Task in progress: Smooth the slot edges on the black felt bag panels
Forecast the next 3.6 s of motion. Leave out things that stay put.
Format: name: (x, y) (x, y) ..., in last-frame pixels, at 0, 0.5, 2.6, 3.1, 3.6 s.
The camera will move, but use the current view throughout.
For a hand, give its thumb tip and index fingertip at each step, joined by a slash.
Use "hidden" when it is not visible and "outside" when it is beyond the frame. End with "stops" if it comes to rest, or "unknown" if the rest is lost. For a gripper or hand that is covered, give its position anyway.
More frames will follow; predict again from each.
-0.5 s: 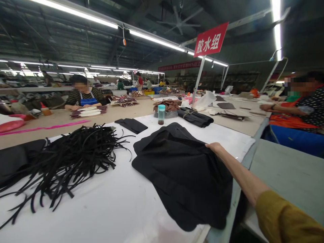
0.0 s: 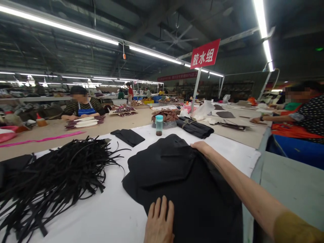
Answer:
black felt panel with open slot: (185, 184) (184, 181) outside stops
left hand: (173, 232)/(171, 204) (163, 195)/(165, 191) unknown
right hand: (190, 145)/(192, 148) (210, 156)/(211, 162) unknown

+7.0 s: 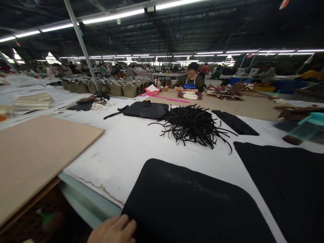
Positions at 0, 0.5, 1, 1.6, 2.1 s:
black felt panel with glue marks: hidden (193, 209) (193, 205) (183, 202) (181, 200)

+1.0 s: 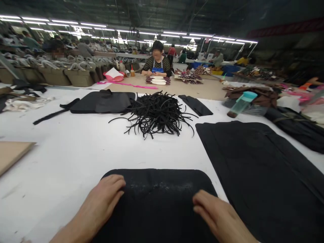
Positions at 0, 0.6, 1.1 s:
black felt panel with glue marks: (158, 208) (150, 204) (148, 204)
left hand: (122, 193)/(126, 191) (127, 175)/(128, 175) (130, 167)/(126, 172)

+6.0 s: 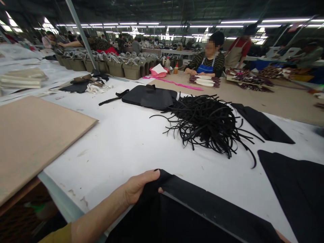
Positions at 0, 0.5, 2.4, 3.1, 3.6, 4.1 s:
black felt panel with glue marks: (190, 219) (194, 233) hidden hidden hidden hidden
thin black fabric strip: hidden hidden hidden (216, 149) outside hidden
left hand: (160, 172)/(166, 184) (158, 186)/(161, 177) (169, 161)/(173, 164) (200, 147)/(203, 149) unknown

